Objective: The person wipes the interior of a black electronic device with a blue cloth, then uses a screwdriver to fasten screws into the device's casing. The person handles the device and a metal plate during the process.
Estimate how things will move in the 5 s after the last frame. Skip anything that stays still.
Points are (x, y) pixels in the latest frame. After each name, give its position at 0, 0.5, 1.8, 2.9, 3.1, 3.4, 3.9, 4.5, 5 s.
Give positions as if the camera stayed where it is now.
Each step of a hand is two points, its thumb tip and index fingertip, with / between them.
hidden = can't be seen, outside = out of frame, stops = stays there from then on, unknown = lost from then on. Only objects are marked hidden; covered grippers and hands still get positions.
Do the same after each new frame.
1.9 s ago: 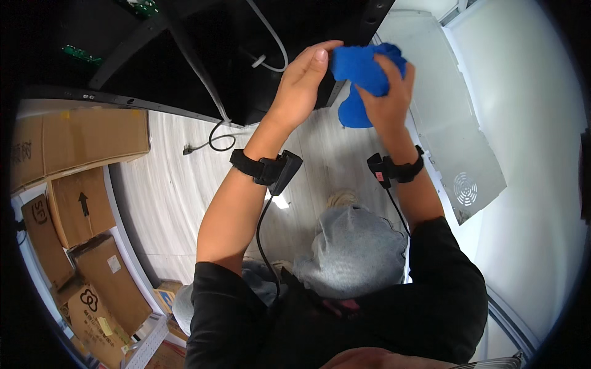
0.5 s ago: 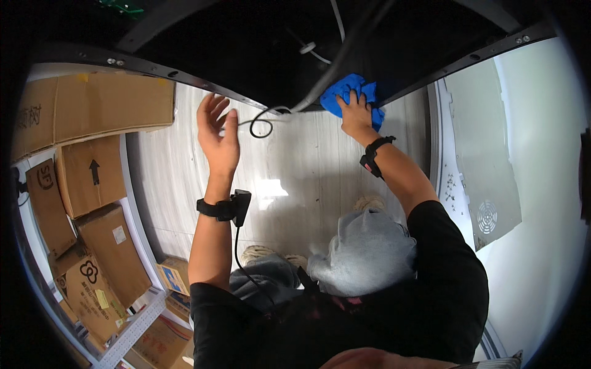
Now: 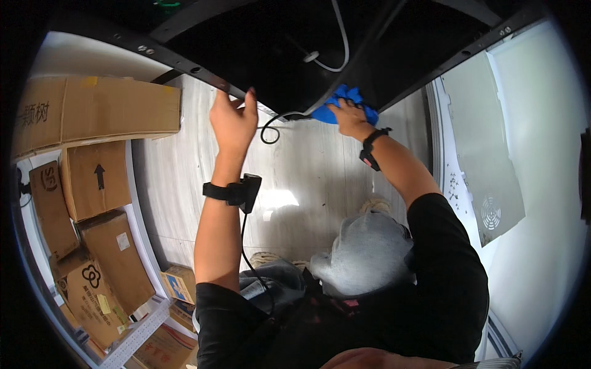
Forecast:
blue cloth: (344, 105) (323, 98) (332, 85) (354, 60) (351, 60) (349, 60) (345, 71) (348, 89) (316, 122)
left hand: (251, 91)/(235, 82) (258, 90)/(243, 84) (255, 88)/(237, 67) (251, 89)/(240, 76) (253, 90)/(241, 76) (254, 89)/(243, 76) (253, 89)/(241, 77) (252, 90)/(229, 63) (252, 86)/(235, 70)
right hand: (341, 125)/(329, 106) (320, 121)/(312, 104) (326, 106)/(312, 94) (339, 59)/(335, 47) (338, 61)/(332, 50) (347, 65)/(330, 47) (338, 78)/(331, 61) (340, 106)/(338, 83) (310, 121)/(305, 100)

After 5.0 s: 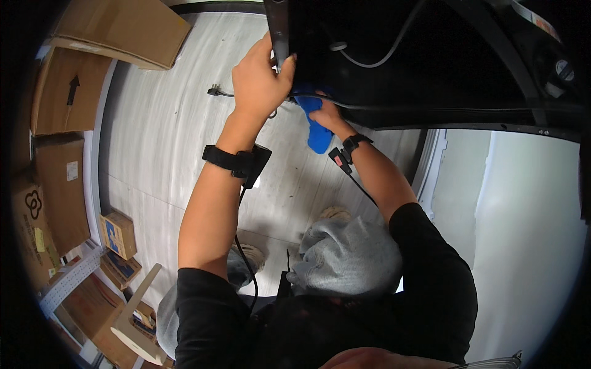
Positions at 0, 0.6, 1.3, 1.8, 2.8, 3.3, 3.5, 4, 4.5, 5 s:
blue cloth: (314, 115) (347, 114) (321, 114) (337, 118) (332, 93) (346, 109) (343, 108) (334, 110) (396, 142) (487, 122)
left hand: (292, 58)/(282, 32) (292, 59)/(284, 35) (297, 55)/(289, 34) (295, 57)/(287, 38) (296, 55)/(289, 38) (294, 57)/(286, 42) (296, 57)/(287, 40) (292, 59)/(284, 39) (304, 55)/outside (406, 20)/outside
right hand: (310, 113)/(312, 90) (340, 128)/(340, 103) (299, 99)/(298, 79) (333, 113)/(331, 87) (321, 103)/(313, 88) (346, 125)/(335, 110) (339, 118)/(329, 108) (326, 121)/(317, 116) (392, 159)/(398, 134) (470, 129)/(504, 103)

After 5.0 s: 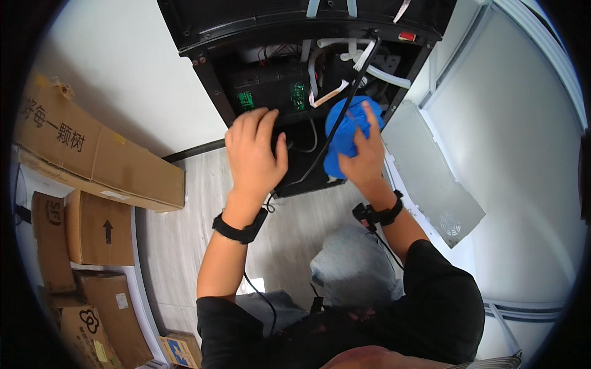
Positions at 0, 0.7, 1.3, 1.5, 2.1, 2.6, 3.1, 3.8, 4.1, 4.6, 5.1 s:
blue cloth: (349, 131) (359, 127) (519, 52) hidden hidden hidden hidden hidden hidden hidden hidden
right hand: (347, 141)/(346, 117) (361, 145)/(357, 114) (487, 116)/(498, 82) unknown

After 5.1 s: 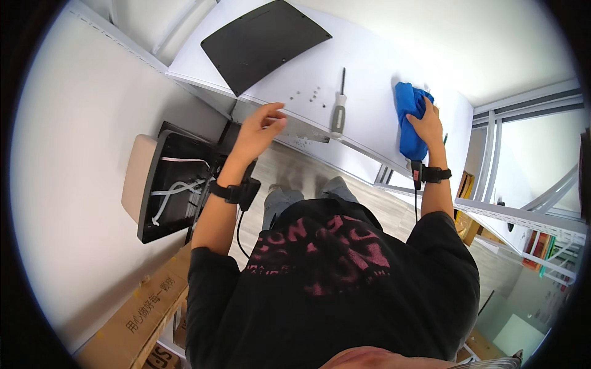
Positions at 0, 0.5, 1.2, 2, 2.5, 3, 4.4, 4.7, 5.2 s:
blue cloth: (413, 116) (385, 122) stops
black cover panel: (263, 44) (263, 44) (258, 40) (172, 187) (188, 188) (190, 186) (181, 185) (177, 188) (176, 188)
left hand: (284, 122)/(284, 107) (231, 97)/(225, 93) (240, 101)/(227, 92) (161, 241)/(160, 240) (177, 231)/(176, 233) (179, 231)/(177, 232) (169, 221)/(157, 226) stops
right hand: (412, 114)/(428, 96) (331, 35)/(342, 25) (307, 11)/(309, 16) (204, 128)/(203, 115) (209, 142)/(206, 130) (210, 141)/(205, 130) (209, 144)/(208, 124) (191, 146)/(185, 118) (191, 147)/(186, 121)

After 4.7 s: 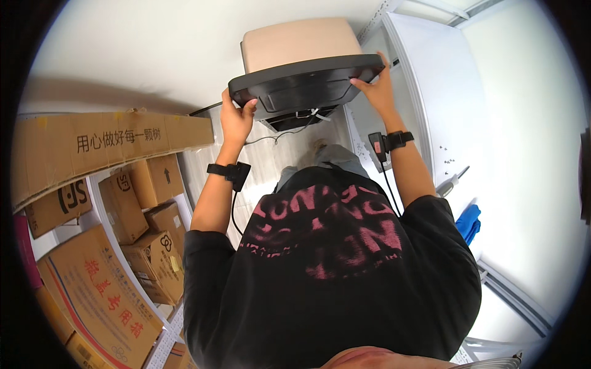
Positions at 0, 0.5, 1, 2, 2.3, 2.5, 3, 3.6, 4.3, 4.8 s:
gray-handled screwdriver: (452, 183) (452, 183) (452, 183) (460, 190) (467, 187) (459, 175) (435, 160) (372, 154) (335, 136) (331, 129)
small screw: (440, 147) (440, 147) (440, 147) (436, 143) (439, 137) (436, 119) (400, 109) (331, 106) (314, 79) (313, 72)
left hand: (254, 99)/(235, 89) (253, 96)/(235, 89) (249, 115)/(239, 112) (429, 141)/(431, 136) (433, 130)/(431, 131) (424, 111)/(427, 117) (385, 101)/(391, 106) (323, 98)/(329, 103) (300, 78)/(304, 58) (300, 75)/(304, 57)
right hand: (352, 79)/(372, 59) (348, 78)/(366, 59) (399, 131)/(408, 122) (444, 197)/(453, 196) (453, 199)/(461, 192) (449, 188)/(456, 179) (429, 176)/(433, 164) (374, 179)/(380, 164) (336, 153)/(342, 143) (331, 148)/(339, 137)

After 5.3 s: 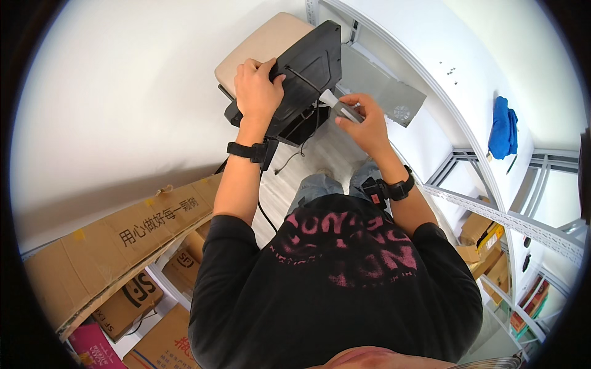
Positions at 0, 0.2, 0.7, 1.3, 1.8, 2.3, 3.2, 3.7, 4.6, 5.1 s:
gray-handled screwdriver: (329, 98) (328, 97) (327, 97) (327, 94) (328, 94) (326, 95) (326, 104) (406, 120) (463, 119) (439, 94)
small screw: (440, 62) (440, 62) (440, 62) (440, 62) (440, 62) (440, 62) (440, 62) (440, 62) (432, 62) (412, 51)
right hand: (340, 118)/(346, 100) (343, 118)/(355, 95) (345, 120)/(359, 100) (350, 115)/(366, 101) (351, 112)/(365, 99) (350, 114)/(367, 98) (348, 116)/(346, 136) (424, 137)/(412, 139) (471, 136)/(468, 128) (452, 112)/(447, 100)

